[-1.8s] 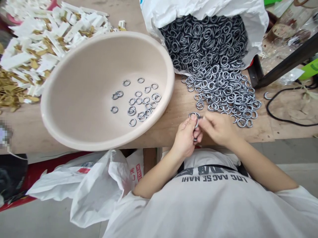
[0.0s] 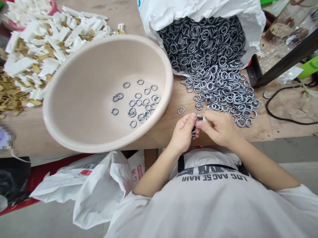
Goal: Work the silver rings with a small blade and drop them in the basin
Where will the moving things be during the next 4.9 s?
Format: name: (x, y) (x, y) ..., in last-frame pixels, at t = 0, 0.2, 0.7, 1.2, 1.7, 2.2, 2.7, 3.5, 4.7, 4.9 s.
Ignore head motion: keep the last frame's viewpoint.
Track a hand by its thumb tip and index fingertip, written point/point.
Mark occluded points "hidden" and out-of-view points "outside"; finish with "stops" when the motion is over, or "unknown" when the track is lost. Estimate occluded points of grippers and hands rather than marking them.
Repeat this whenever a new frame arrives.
small blade with pale handle: (203, 119) (202, 118) (187, 109) (208, 115) (204, 124) (200, 118) (208, 116) (205, 130) (208, 120) (211, 111)
bunch of silver rings: (194, 131) (191, 135) (173, 128) (198, 129) (194, 130) (180, 136) (195, 138) (197, 137) stops
silver ring: (181, 110) (181, 110) (181, 110) (184, 115) (188, 120) (191, 124) (197, 124) (202, 124) hidden hidden
left hand: (196, 113)/(197, 126) (193, 120)/(194, 132) (174, 120)/(178, 116) (198, 113)/(199, 120) (195, 113)/(196, 125) (182, 121)/(183, 133) (193, 118)/(197, 126) (199, 119)/(199, 130) (202, 117)/(202, 126) (201, 118)/(200, 129)
right hand: (198, 120)/(209, 126) (192, 122)/(197, 119) (182, 113)/(186, 115) (195, 115)/(198, 111) (199, 127)/(210, 131) (193, 122)/(197, 117) (195, 117)/(203, 122) (199, 134)/(213, 137) (199, 123)/(199, 119) (204, 118)/(205, 122)

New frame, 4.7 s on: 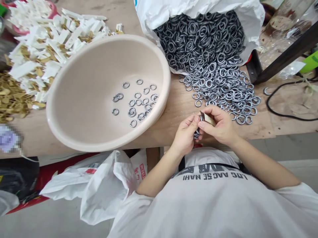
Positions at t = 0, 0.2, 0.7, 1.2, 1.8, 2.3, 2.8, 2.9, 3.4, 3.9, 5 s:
small blade with pale handle: (207, 118) (209, 109) (202, 126) (206, 112) (207, 108) (203, 115) (201, 124) (201, 124) (207, 106) (196, 101) (208, 114)
bunch of silver rings: (197, 134) (197, 133) (194, 133) (196, 137) (185, 130) (196, 136) (195, 136) (196, 136) (197, 140) (185, 136) (200, 133)
silver ring: (198, 103) (198, 103) (198, 103) (198, 103) (192, 114) (197, 117) (196, 118) (197, 118) (199, 128) (186, 123) hidden
left hand: (200, 115)/(201, 124) (199, 116)/(199, 127) (197, 116)/(197, 126) (198, 121)/(198, 132) (186, 114)/(189, 121) (199, 112)/(199, 120) (196, 110)/(196, 123) (197, 110)/(196, 124) (198, 115)/(197, 129) (186, 115)/(186, 127) (202, 111)/(201, 120)
right hand: (198, 121)/(197, 117) (202, 115)/(204, 120) (198, 130)/(211, 134) (204, 115)/(215, 124) (196, 111)/(197, 115) (194, 119)/(195, 116) (196, 127)/(205, 129) (195, 127)/(205, 129) (205, 112)/(213, 121) (189, 105)/(193, 106) (199, 117)/(198, 113)

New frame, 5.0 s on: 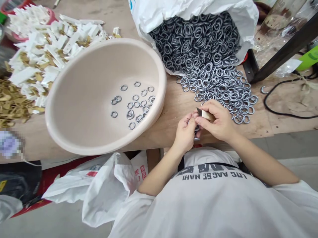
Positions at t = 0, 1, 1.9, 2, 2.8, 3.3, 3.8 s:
small blade with pale handle: (205, 114) (207, 109) (209, 94) (212, 96) (200, 114) (200, 104) (197, 116)
bunch of silver rings: (197, 134) (193, 133) (181, 121) (184, 122) (190, 129) (190, 135) (171, 134)
silver ring: hidden hidden (200, 98) (200, 99) (192, 114) (194, 125) hidden
left hand: (199, 112)/(199, 120) (198, 117)/(196, 127) (180, 101)/(179, 112) (185, 101)/(183, 110) (193, 108)/(193, 119) (190, 117)/(190, 129) (173, 118)/(176, 122)
right hand: (196, 118)/(195, 114) (201, 113)/(205, 116) (200, 95)/(202, 99) (199, 97)/(199, 98) (195, 115)/(200, 120) (197, 109)/(204, 117) (189, 121)/(193, 119)

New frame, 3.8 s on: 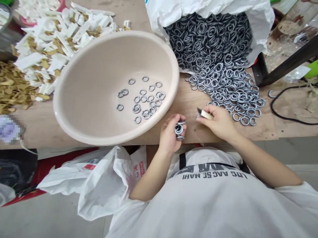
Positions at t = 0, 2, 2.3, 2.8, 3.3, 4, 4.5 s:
small blade with pale handle: (205, 114) (219, 101) (213, 103) (225, 111) (223, 106) (212, 121) (220, 106)
bunch of silver rings: (179, 130) (158, 115) (146, 91) hidden hidden hidden hidden
bunch of silver rings: hidden hidden hidden (210, 110) (211, 119) (208, 119) (210, 126)
left hand: (183, 113)/(185, 119) (148, 101)/(158, 107) (153, 94)/(140, 77) (208, 114)/(207, 107) (212, 115)/(207, 129) (211, 116)/(203, 128) (210, 124)/(212, 134)
right hand: (197, 118)/(200, 117) (211, 103)/(216, 105) (211, 105)/(212, 105) (212, 115)/(212, 115) (215, 109)/(212, 114) (207, 125)/(218, 131) (212, 109)/(217, 108)

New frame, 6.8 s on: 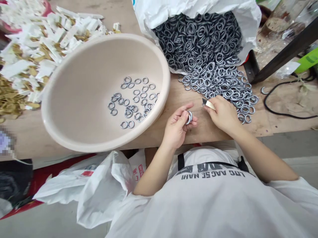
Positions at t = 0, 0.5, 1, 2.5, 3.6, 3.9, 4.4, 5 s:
small blade with pale handle: (209, 104) (203, 119) (203, 109) (203, 111) (221, 112) (210, 123) (202, 125) (224, 103)
bunch of silver rings: (189, 118) (193, 119) (194, 122) (195, 123) (184, 122) (199, 126) (197, 127) (194, 128)
silver ring: (205, 105) (194, 117) (194, 120) hidden hidden hidden hidden hidden
left hand: (190, 111)/(192, 105) (189, 112)/(193, 124) (190, 107)/(193, 126) (191, 111)/(194, 125) (184, 108)/(191, 111) (198, 114)/(202, 123) (196, 110)/(197, 124) (198, 117)/(196, 129)
right hand: (205, 106)/(206, 107) (194, 120)/(196, 118) (198, 113)/(201, 119) (198, 116)/(200, 122) (215, 114)/(217, 115) (200, 124)/(202, 124) (200, 128)/(208, 132) (218, 106)/(224, 105)

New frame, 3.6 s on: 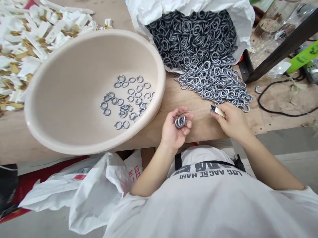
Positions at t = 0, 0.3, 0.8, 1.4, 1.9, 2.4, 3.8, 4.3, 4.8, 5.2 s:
small blade with pale handle: (218, 111) (206, 122) (198, 124) (220, 102) (211, 110) (208, 113) (225, 104) (224, 106) (208, 107) (203, 103)
bunch of silver rings: (180, 122) (196, 126) (193, 126) (191, 127) (192, 124) (198, 127) (183, 124) (174, 119) (195, 123) (194, 123)
silver ring: hidden hidden hidden hidden hidden hidden (218, 113) (217, 113) (199, 114) (196, 115)
left hand: (181, 107)/(187, 110) (195, 113)/(199, 122) (192, 109)/(194, 124) (195, 116)/(193, 129) (191, 110)/(192, 119) (197, 112)/(202, 122) (184, 109)/(183, 122) (177, 104)/(174, 113) (195, 103)/(199, 114) (195, 105)/(198, 121)
right hand: (212, 113)/(214, 114) (197, 124)/(198, 123) (197, 127)/(204, 131) (214, 105)/(220, 104) (204, 110)/(205, 114) (199, 113)/(197, 115) (215, 109)/(224, 108) (218, 106)/(221, 108) (198, 107)/(203, 115) (201, 105)/(201, 111)

